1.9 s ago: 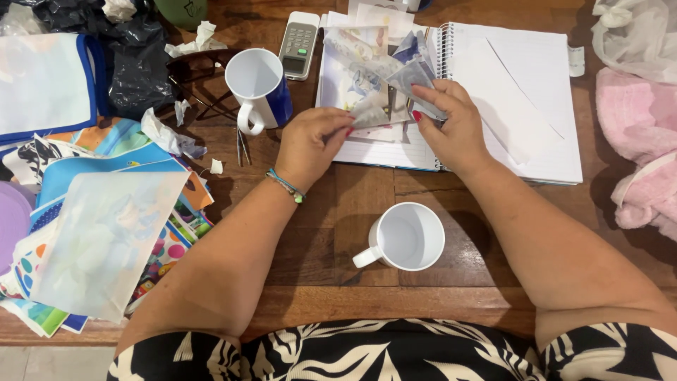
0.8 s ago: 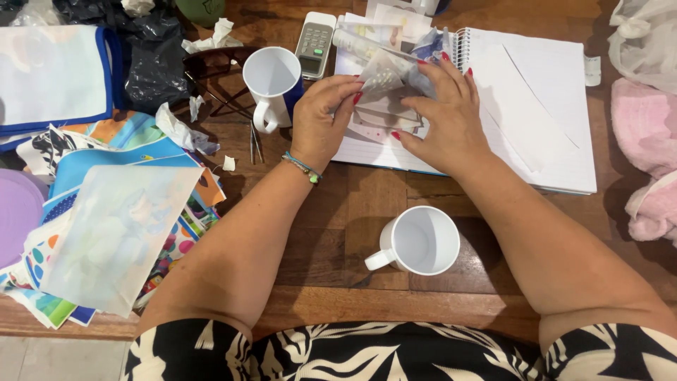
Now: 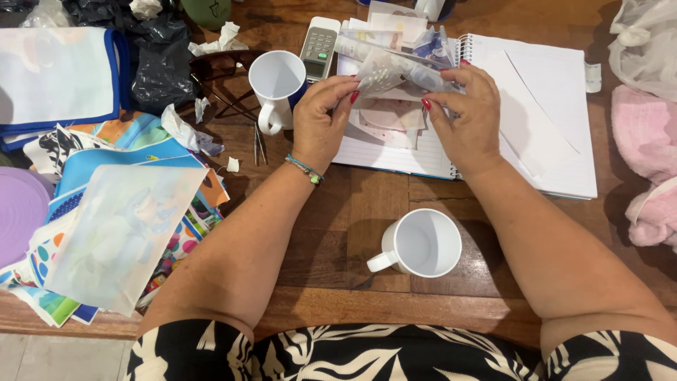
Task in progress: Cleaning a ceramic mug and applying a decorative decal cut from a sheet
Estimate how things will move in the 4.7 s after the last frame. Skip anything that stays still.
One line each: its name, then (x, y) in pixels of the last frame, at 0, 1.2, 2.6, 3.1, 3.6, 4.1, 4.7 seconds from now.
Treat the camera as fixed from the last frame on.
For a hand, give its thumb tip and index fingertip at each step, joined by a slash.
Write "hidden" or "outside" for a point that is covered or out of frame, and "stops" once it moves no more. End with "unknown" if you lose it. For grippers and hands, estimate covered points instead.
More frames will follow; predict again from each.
decal strip with cartoon animals: hidden (397, 110) (413, 128) (489, 163) (488, 254) (488, 344) (454, 244)
bunch of curled printed decal sheets: (396, 66) (394, 69) (401, 68) (405, 90) (394, 121) stops
left hand: (350, 94)/(360, 85) (353, 96)/(359, 87) (372, 95)/(376, 90) (406, 162)/(398, 98) outside/(568, 280) (445, 368)/(445, 343) (422, 306)/(434, 267)
right hand: (430, 100)/(425, 99) (434, 126)/(430, 125) (442, 158)/(438, 156) (569, 195)/(568, 198) unknown

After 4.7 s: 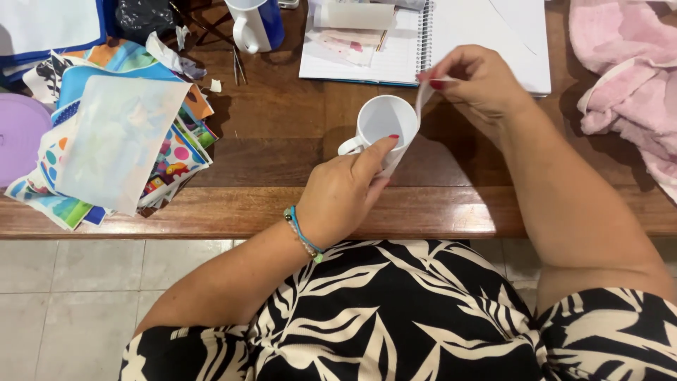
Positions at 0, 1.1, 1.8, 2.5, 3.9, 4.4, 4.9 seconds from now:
plain white ceramic mug: (385, 125) (383, 134) (382, 136) (372, 109) (360, 117) (364, 124) (362, 127)
decal strip with cartoon animals: (413, 125) (385, 99) (404, 107) (384, 116) (364, 139) (367, 146) (358, 150)
left hand: (386, 181)/(392, 139) (370, 182)/(354, 91) (353, 162)/(351, 126) (340, 102)/(344, 90) (355, 158)/(353, 91) (357, 163)/(355, 103) (356, 171)/(359, 110)
right hand: (423, 91)/(432, 73) (389, 173)/(395, 100) (375, 175)/(384, 96) (388, 125)/(388, 85) (398, 116)/(371, 91) (395, 149)/(395, 101) (381, 143)/(382, 133)

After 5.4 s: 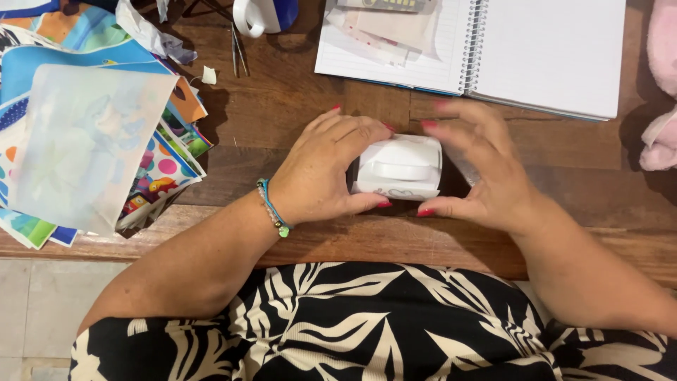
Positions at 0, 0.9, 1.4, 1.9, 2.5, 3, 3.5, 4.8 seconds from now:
plain white ceramic mug: (399, 167) (406, 170) (402, 179) (395, 175) (401, 184) (402, 183) (403, 185) (399, 218)
decal strip with cartoon animals: (398, 192) (410, 193) (407, 198) (399, 146) (409, 153) (403, 152) (404, 154) (404, 214)
left hand: (386, 206)/(389, 136) (392, 183)/(391, 165) (388, 188)/(390, 171) (390, 221)/(391, 130) (388, 217)/(396, 146) (387, 217)/(394, 145) (388, 221)/(394, 148) (360, 236)/(394, 195)
right hand: (416, 203)/(426, 131) (410, 207)/(418, 138) (413, 206)/(417, 143) (416, 206)/(417, 143) (414, 212)/(416, 152) (415, 209)/(418, 150) (414, 212)/(417, 155) (441, 193)/(424, 181)

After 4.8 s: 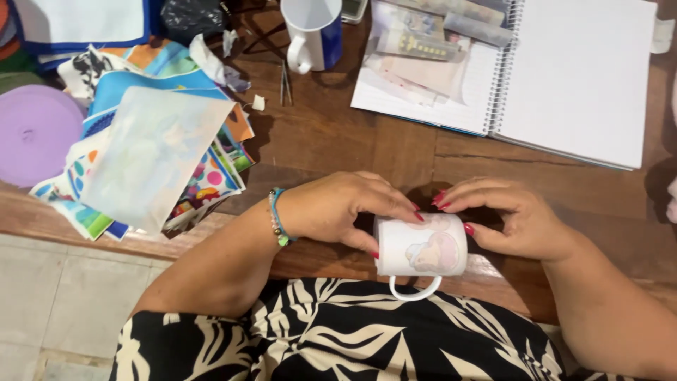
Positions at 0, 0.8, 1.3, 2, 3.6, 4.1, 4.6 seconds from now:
plain white ceramic mug: (420, 248) (414, 255) (402, 254) (401, 251) (407, 250) stops
decal strip with cartoon animals: (425, 243) (432, 236) (424, 219) (434, 218) (405, 178) stops
gold-handled scissors: hidden hidden hidden outside hidden hidden (622, 201)
pink towel: (673, 201) (673, 201) (673, 201) outside (660, 156) stops
left hand: (383, 259)/(418, 224) (407, 240)/(439, 196) (416, 218)/(439, 196) (417, 211)/(433, 196) (430, 143)/(427, 137) (433, 146)/(433, 140) (427, 148)/(430, 144)
right hand: (462, 227)/(447, 214) (463, 227)/(447, 214) (475, 228)/(458, 207) (676, 242)/outside unknown

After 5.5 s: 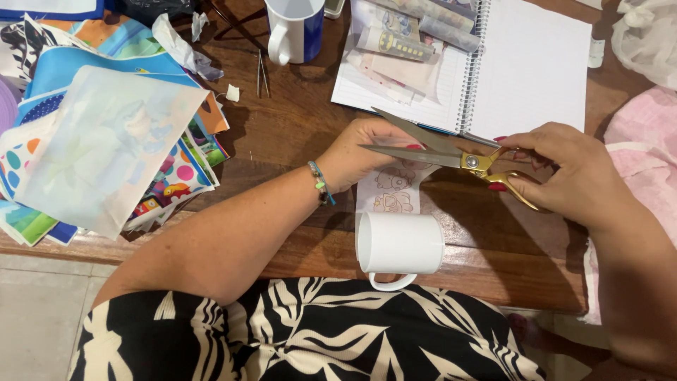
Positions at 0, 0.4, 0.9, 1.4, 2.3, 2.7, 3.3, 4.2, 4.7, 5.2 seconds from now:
decal strip with cartoon animals: (389, 188) (390, 188) (390, 187) (391, 183) (392, 183) (391, 183) (391, 183) (410, 188) (409, 193) (394, 180)
gold-handled scissors: (471, 162) (470, 162) (470, 163) (471, 160) (468, 161) (459, 157) (456, 156) (620, 146) (608, 152) (612, 157)
left hand: (417, 157)/(421, 152) (407, 157)/(418, 149) (409, 160)/(421, 150) (394, 148)/(403, 140) (392, 152)/(405, 144) (397, 155)/(406, 145) (398, 152)/(404, 141) (405, 165)/(413, 161) (407, 175)/(415, 173) (386, 149)/(392, 129)
right hand: (509, 179)/(501, 143) (502, 177)/(499, 143) (501, 176)/(499, 145) (501, 172)/(499, 145) (502, 172)/(494, 147) (493, 171)/(486, 141) (488, 169)/(484, 141) (593, 168)/(602, 169) (602, 176)/(611, 165) (425, 308)/(431, 291)

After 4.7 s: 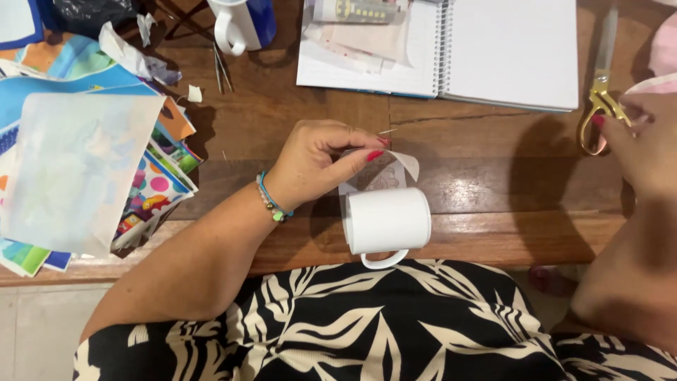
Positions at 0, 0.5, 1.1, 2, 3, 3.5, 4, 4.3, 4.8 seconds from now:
plain white ceramic mug: (387, 220) (387, 220) (386, 218) (411, 219) (411, 55) (280, 108) (537, 103) (429, 164) (378, 176)
decal strip with cartoon animals: (379, 173) (370, 158) (369, 156) (352, 170) (190, 313) (269, 339) (368, 218) (369, 186) (369, 219)
left hand: (374, 153)/(382, 150) (355, 127)/(358, 105) (351, 121)/(357, 115) (323, 121)/(329, 113) (54, 334)/(42, 310) (136, 345)/(130, 320) (332, 147)/(333, 161) (350, 142)/(349, 150) (348, 145)/(354, 147)
right hand: (598, 118)/(608, 104) (412, 287)/(415, 269) (399, 280)/(381, 264) (464, 276)/(464, 256) (437, 96)/(441, 100) (329, 137)/(323, 145) (626, 136)/(612, 112) (481, 174)/(476, 157) (384, 191)/(380, 175)

